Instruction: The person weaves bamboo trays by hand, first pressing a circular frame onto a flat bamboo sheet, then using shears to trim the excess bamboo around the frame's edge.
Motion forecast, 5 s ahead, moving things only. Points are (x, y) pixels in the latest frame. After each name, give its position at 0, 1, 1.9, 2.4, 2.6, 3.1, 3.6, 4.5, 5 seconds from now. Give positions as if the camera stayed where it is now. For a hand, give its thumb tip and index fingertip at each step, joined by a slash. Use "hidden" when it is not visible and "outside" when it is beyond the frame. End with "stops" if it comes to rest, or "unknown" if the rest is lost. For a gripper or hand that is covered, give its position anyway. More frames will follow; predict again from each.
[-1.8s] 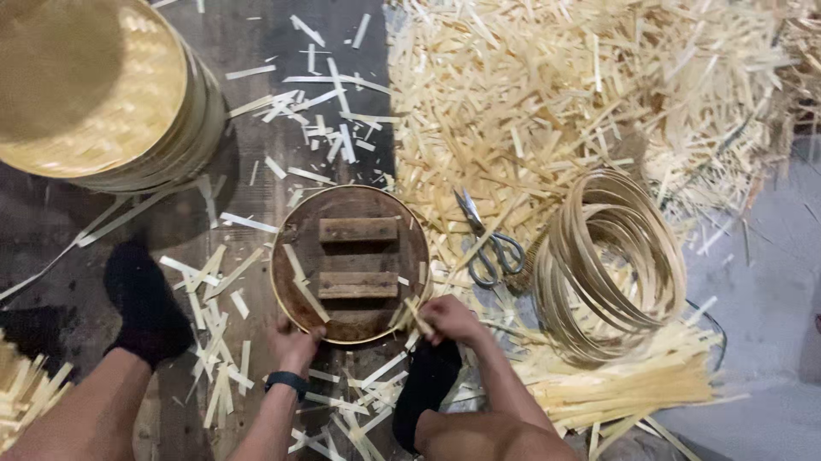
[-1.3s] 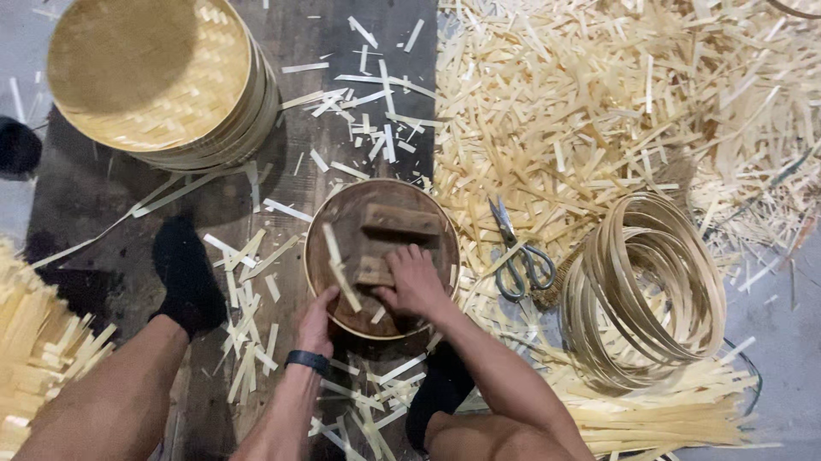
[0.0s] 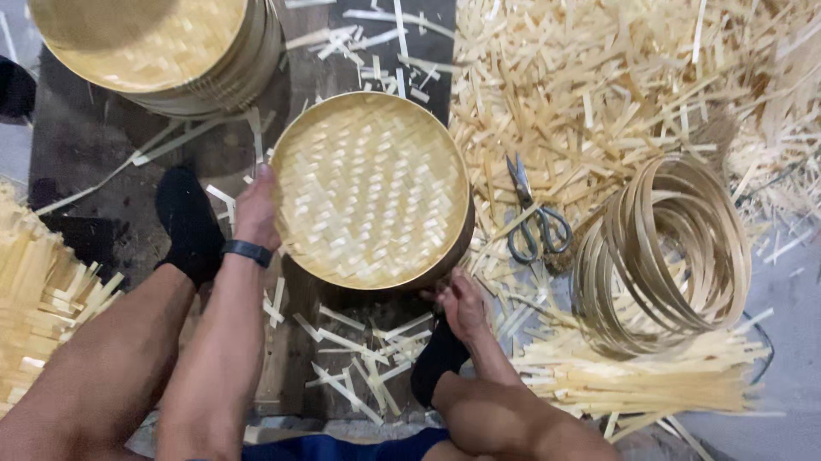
round woven bamboo tray: (371, 190) (385, 169) outside outside outside outside stops
round wooden mold block: (417, 282) (384, 196) (384, 196) (384, 196) (384, 196) (384, 196) (384, 196) (384, 196) hidden
flat woven bamboo sheet: (28, 288) (28, 288) (28, 288) (28, 288) (28, 288) (28, 288) outside outside (411, 138)
left hand: (262, 166)/(284, 168) (323, 245)/(349, 229) (181, 47)/(189, 40) (179, 44)/(193, 32) (181, 49)/(195, 36) (94, 99)/(81, 68) (57, 336)/(22, 343) outside (399, 280)/(389, 276)
right hand: (468, 268)/(443, 261) (440, 286)/(443, 278) (438, 278)/(438, 274) (439, 278)/(440, 274) (438, 277)/(440, 274) (441, 275)/(442, 273) (439, 276)/(441, 276) (448, 268)/(455, 266) (536, 258)/(524, 251)

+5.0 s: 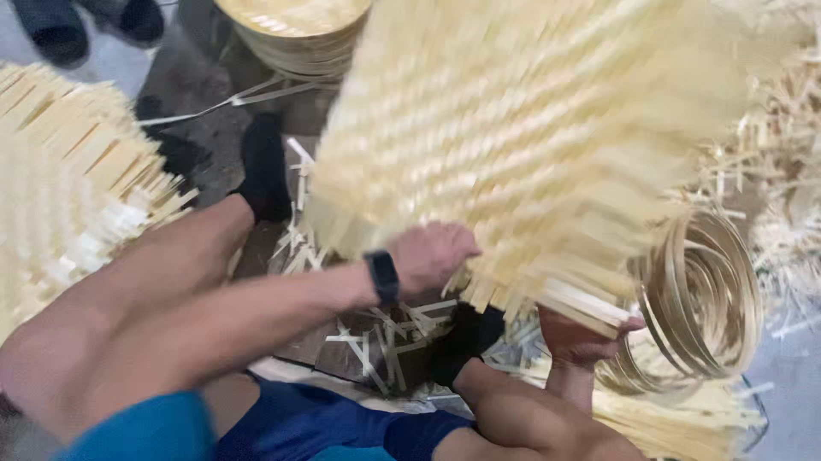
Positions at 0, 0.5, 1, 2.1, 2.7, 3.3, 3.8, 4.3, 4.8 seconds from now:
flat woven bamboo sheet: (513, 134) (488, 200) (479, 191) (472, 185) (472, 187) (472, 188) (473, 183) (476, 195) (492, 199)
left hand: (470, 256)/(460, 251) (439, 219)/(410, 176) (431, 217)/(397, 174) (433, 271)/(464, 231) (428, 275)/(466, 223) (425, 205)/(388, 158) (426, 208)/(392, 163) (432, 205)/(396, 163) (464, 200)/(458, 138)
right hand: (592, 282)/(580, 274) (582, 304)/(574, 298) (509, 239)/(550, 222) (502, 241)/(540, 223) (503, 238)/(540, 221) (501, 242)/(538, 226) (503, 242)/(538, 228) (660, 267)/(690, 263) (725, 301)/(733, 289)

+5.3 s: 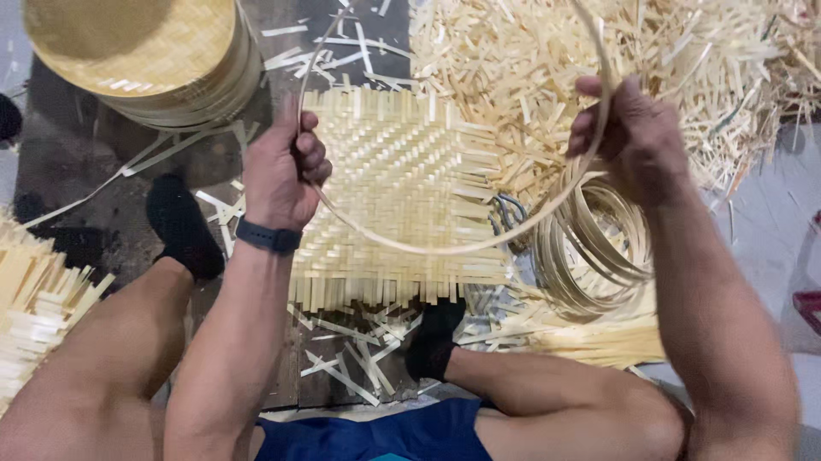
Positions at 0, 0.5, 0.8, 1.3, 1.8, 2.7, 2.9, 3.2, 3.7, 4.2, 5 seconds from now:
thin bamboo hoop: (452, 109) (412, 171) (406, 128) (459, 93) (434, 289) (402, 193) (392, 132) (392, 174) (377, 119) (365, 153) (367, 189)
left hand: (297, 105)/(319, 123) (279, 112)/(287, 144) (261, 118)/(276, 144) (313, 153)/(350, 143) (376, 175)/(381, 219) (286, 140)/(331, 173) (239, 135)/(286, 156) (265, 127)/(289, 139) (245, 127)/(260, 149) (242, 139)/(251, 151) (291, 198)/(283, 192)
right hand: (621, 84)/(584, 86) (534, 116)/(513, 136) (544, 134)/(537, 107) (566, 136)/(552, 113) (379, 219)/(415, 190) (477, 126)/(487, 113) (533, 123)/(505, 113) (520, 136)/(506, 120) (510, 146)/(504, 123) (482, 168)/(482, 144) (442, 198)/(446, 188)

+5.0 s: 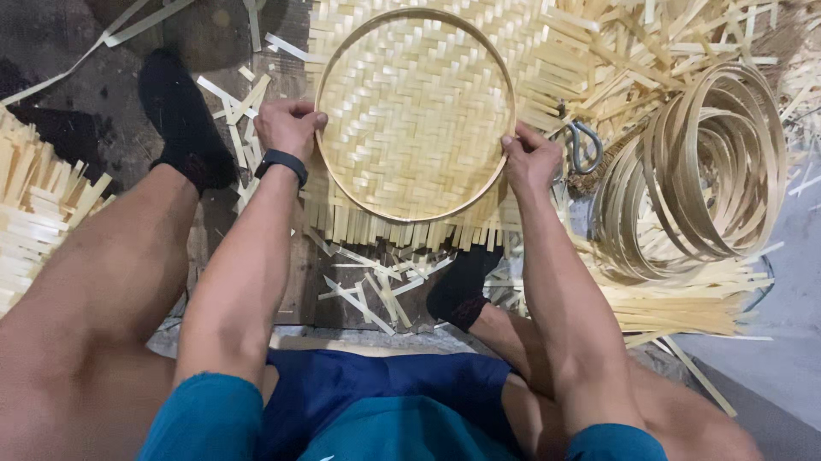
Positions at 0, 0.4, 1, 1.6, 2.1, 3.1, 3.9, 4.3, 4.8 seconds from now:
flat woven bamboo sheet: (423, 109) (423, 109) (423, 109) (423, 109) (434, 105) (418, 143) stops
thin bamboo hoop: (416, 115) (416, 120) (420, 129) (418, 137) (425, 139) (418, 151) (415, 148) stops
left hand: (320, 118)/(311, 108) (323, 121)/(318, 113) (329, 127)/(319, 119) (325, 115)/(314, 119) (429, 40)/(426, 12) (437, 33)/(415, 55) (433, 25)/(409, 51) (426, 22)/(409, 47) (369, 31)/(359, 54)
right hand: (507, 138)/(514, 124) (507, 133)/(514, 132) (511, 140)/(514, 142) (509, 147)/(514, 146) (365, 229)/(377, 179) (455, 40)/(451, 54) (503, 85)/(494, 106) (493, 71)/(499, 83) (451, 23)/(454, 49)

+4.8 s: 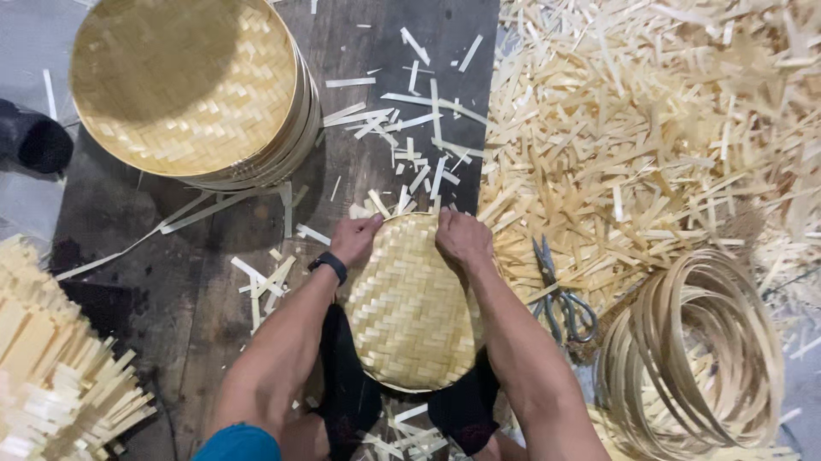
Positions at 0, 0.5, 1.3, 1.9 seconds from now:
flat woven bamboo sheet: (414, 300) (416, 295) (422, 252) (413, 284)
thin bamboo hoop: (414, 302) (416, 298) (422, 257) (413, 288)
left hand: (377, 214)/(369, 228) (356, 222)/(355, 234) (341, 253)/(321, 245) (331, 245)/(336, 254)
right hand: (442, 210)/(446, 224) (440, 205)/(444, 218) (632, 296)/(639, 292) (473, 303)/(478, 313)

